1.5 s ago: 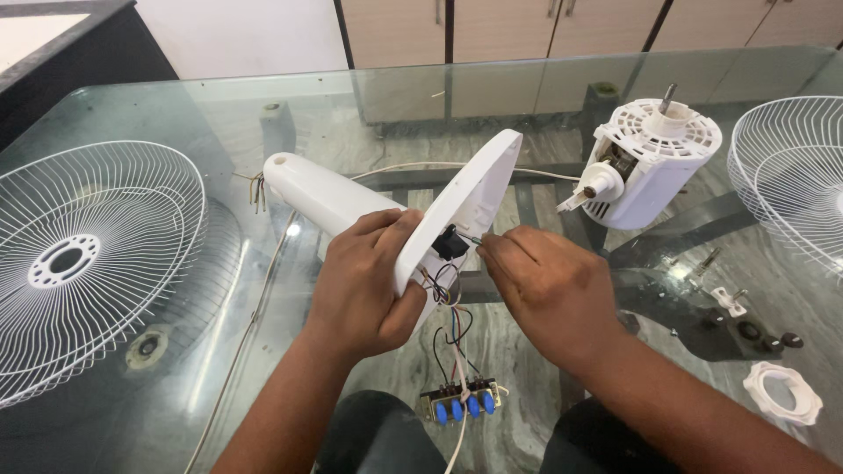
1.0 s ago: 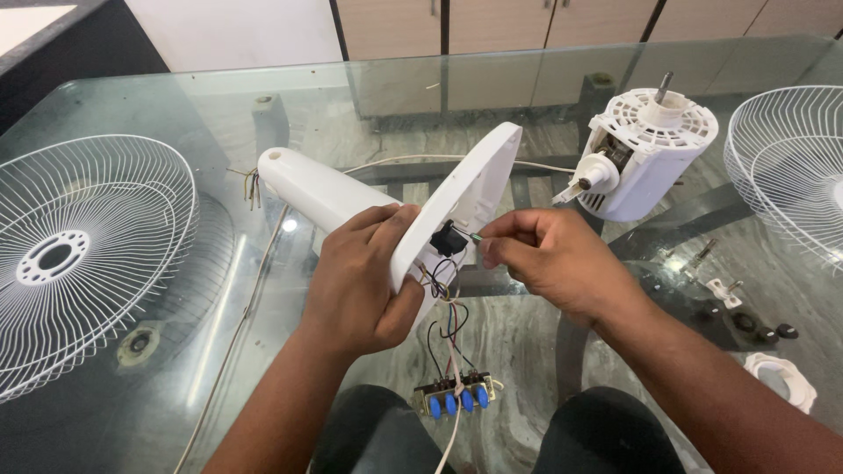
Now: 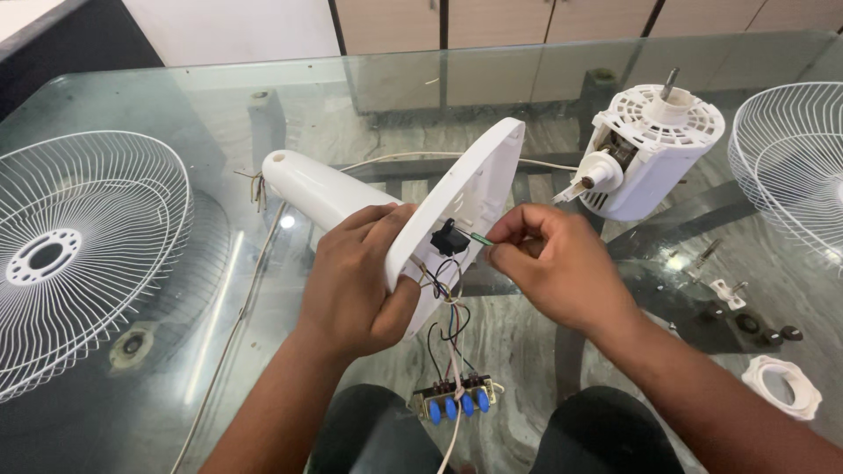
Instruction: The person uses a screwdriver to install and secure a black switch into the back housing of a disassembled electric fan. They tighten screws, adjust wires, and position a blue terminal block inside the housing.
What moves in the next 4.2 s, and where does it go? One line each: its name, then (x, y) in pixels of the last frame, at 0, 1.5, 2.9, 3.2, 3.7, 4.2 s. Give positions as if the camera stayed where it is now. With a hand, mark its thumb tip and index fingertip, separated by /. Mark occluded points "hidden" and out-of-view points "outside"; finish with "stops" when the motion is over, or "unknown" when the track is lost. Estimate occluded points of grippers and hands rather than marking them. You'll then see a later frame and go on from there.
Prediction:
small green screwdriver: (482, 240) (465, 229) (471, 239) (467, 231) (514, 183) (503, 232)
left hand: (403, 281)/(411, 210) (408, 284)/(416, 208) (406, 293)/(416, 213) (391, 276)/(404, 213) (353, 225)/(355, 194) (352, 226)/(348, 204)
right hand: (487, 253)/(488, 241) (475, 232)/(472, 245) (483, 236)/(476, 253) (475, 237)/(473, 251) (522, 199)/(519, 178) (514, 259)/(502, 247)

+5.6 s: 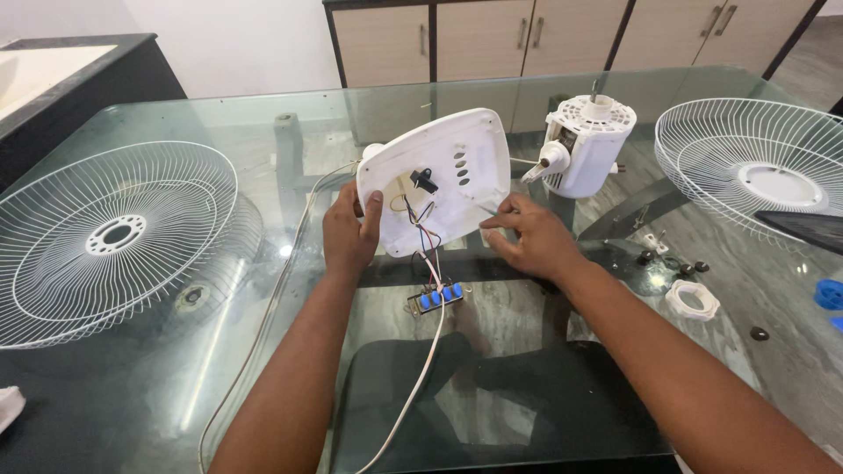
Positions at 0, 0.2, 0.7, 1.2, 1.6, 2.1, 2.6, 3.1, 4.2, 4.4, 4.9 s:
small green screwdriver: (493, 212) (461, 241) (454, 251) (464, 230) (459, 222) (468, 205) (516, 186) (499, 202) (505, 207) (491, 210) (490, 226)
switch block with blue buttons: (439, 298) (439, 298) (440, 290) (450, 269) (446, 261) (458, 253) (476, 191) (466, 200) (471, 192) (453, 205) (444, 223)
white power cord: (257, 336) (257, 336) (257, 336) (257, 336) (238, 363) (227, 361) (165, 372) (134, 373) stops
left hand: (377, 193)/(367, 183) (374, 192)/(365, 185) (369, 190)/(361, 186) (377, 190)/(357, 184) (415, 270)/(384, 275) (361, 265)/(360, 269) (310, 301)/(312, 303) (298, 235)/(308, 218) (343, 226)/(339, 188) (408, 228)/(398, 191) (424, 240)/(427, 204)
right hand: (488, 236)/(484, 227) (460, 277)/(456, 259) (459, 294)/(448, 275) (470, 273)/(458, 253) (466, 267)/(454, 249) (480, 247)/(463, 233) (491, 191)/(481, 181) (479, 207)/(474, 197) (486, 200)/(477, 202) (474, 208)/(466, 208) (459, 240)/(457, 209)

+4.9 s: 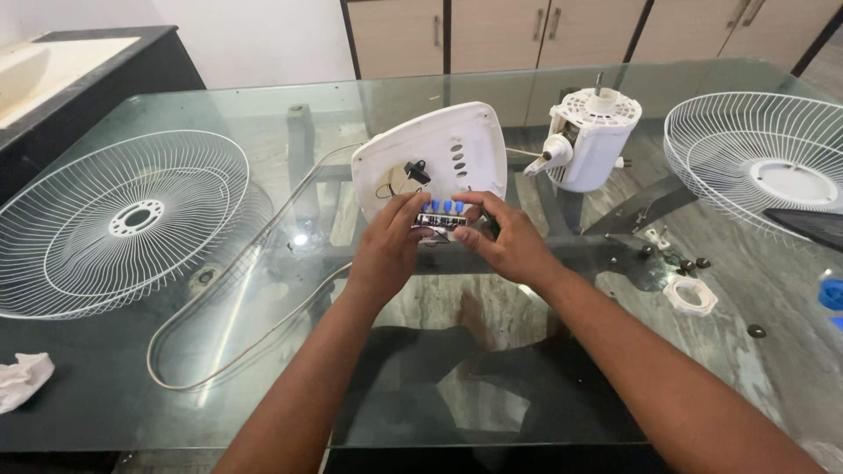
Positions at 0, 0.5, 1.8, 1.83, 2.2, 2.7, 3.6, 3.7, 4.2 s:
white fan base housing: (429, 169) (429, 169) (429, 169) (429, 169) (434, 171) (445, 203) (517, 216) (517, 213) (503, 220)
small green screwdriver: (489, 220) (474, 206) (512, 203) (512, 201) (517, 206) (531, 194) (523, 87) (518, 89) (635, 55)
switch block with blue buttons: (441, 216) (438, 222) (492, 182) (491, 181) (492, 181) (494, 166) (490, 156) (488, 156) (485, 162)
left hand: (423, 232)/(425, 197) (422, 234)/(423, 199) (428, 220)/(417, 187) (428, 218)/(418, 186) (450, 126)/(427, 98) (450, 134)/(431, 150) (426, 151)/(444, 133) (427, 156)/(435, 134) (400, 189)/(393, 117)
right hand: (456, 233)/(457, 202) (449, 245)/(457, 217) (491, 191)/(493, 192) (492, 192)/(493, 190) (496, 193)/(503, 184) (502, 181)/(510, 169) (493, 148)/(499, 132) (491, 148)/(497, 136) (560, 96)/(575, 93)

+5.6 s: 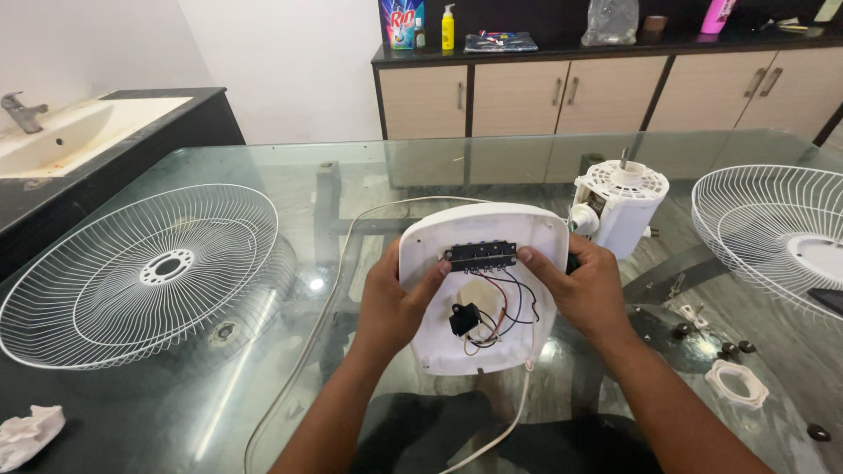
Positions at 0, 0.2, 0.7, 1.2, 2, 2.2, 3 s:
small green screwdriver: (573, 257) (576, 262) (575, 259) (573, 259) (572, 261) (571, 268) (569, 283)
left hand: (446, 267)/(431, 242) (456, 261)/(450, 250) (458, 265)/(449, 254) (457, 269)/(446, 253) (456, 271)/(446, 255) (456, 271)/(444, 253) (449, 270)/(437, 252)
right hand: (524, 254)/(528, 251) (528, 250)/(533, 248) (524, 250)/(535, 243) (510, 260)/(527, 244) (509, 264)/(529, 243) (507, 263)/(528, 244) (574, 314)/(569, 306)

